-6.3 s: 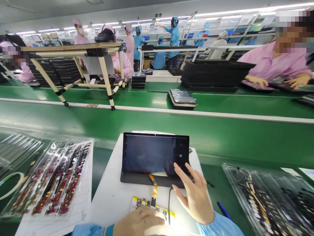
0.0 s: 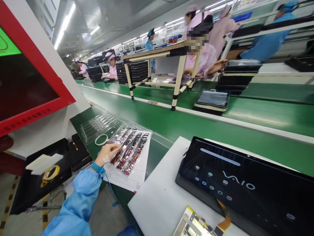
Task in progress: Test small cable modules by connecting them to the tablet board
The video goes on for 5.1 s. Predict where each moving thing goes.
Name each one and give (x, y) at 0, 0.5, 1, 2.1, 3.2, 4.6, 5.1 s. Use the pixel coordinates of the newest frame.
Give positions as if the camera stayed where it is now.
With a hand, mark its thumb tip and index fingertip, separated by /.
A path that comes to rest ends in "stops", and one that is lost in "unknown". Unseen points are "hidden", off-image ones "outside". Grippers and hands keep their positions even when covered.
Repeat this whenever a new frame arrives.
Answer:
left hand: (121, 146)/(121, 149) (117, 151)/(116, 152) unknown

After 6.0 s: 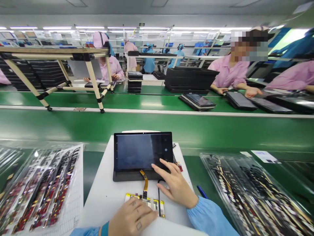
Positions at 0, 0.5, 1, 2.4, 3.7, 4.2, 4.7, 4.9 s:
white foam block: (169, 229) (170, 224) (170, 226) (166, 226) hidden hidden hidden (164, 218)
right hand: (160, 179)/(155, 166) (165, 175)/(163, 162) (156, 179)/(151, 171) (172, 171)/(173, 159) (180, 165)/(181, 154) (166, 154)/(168, 140) (170, 156)/(171, 145) (171, 170)/(169, 164)

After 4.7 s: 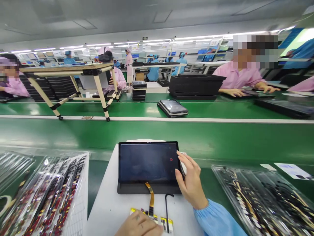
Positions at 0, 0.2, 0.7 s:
right hand: (176, 168)/(176, 156) (179, 184)/(175, 177) (177, 195)/(174, 198)

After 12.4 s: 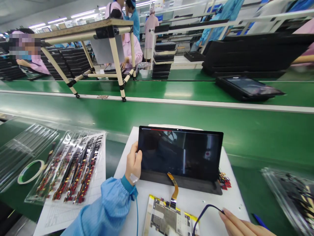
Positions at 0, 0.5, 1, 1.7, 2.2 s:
left hand: (141, 149)/(143, 140) (139, 149)/(142, 141) (138, 148)/(140, 139) (173, 215)/(182, 206) outside

